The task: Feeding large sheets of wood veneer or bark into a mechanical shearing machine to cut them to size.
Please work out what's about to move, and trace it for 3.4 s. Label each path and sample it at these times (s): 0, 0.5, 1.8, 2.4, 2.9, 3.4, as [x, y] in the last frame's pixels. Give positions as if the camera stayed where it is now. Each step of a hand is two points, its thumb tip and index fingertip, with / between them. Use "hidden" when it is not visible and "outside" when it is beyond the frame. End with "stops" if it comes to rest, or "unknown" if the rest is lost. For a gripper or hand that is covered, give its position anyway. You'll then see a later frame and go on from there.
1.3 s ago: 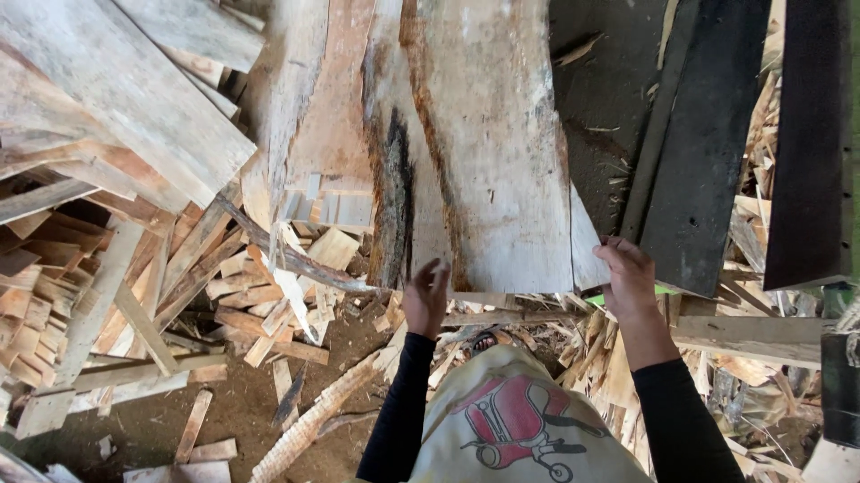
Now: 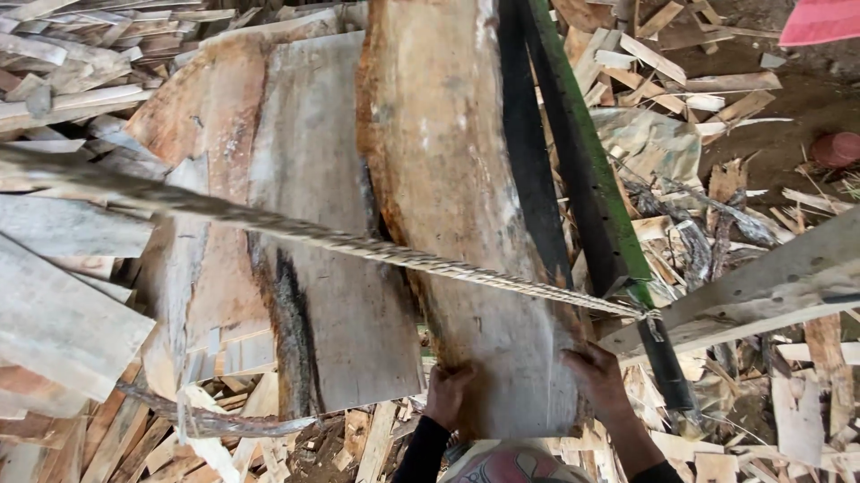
wood veneer sheet with brown bark edge: [457, 201] [505, 235] [515, 174] [511, 163] [508, 164] [497, 167]
green shear blade lever with black handle: [591, 188] [591, 188] [613, 156] [608, 157] [592, 170] [607, 155]
left hand: [471, 370]/[474, 365] [519, 385]/[518, 382] [534, 304]/[534, 303] [523, 266]/[522, 263] [509, 272]/[507, 262] [557, 307]/[524, 279]
right hand: [562, 356]/[556, 354] [621, 373]/[624, 371] [663, 326]/[666, 315] [655, 333]/[669, 323] [622, 361]/[637, 348] [642, 338]/[657, 333]

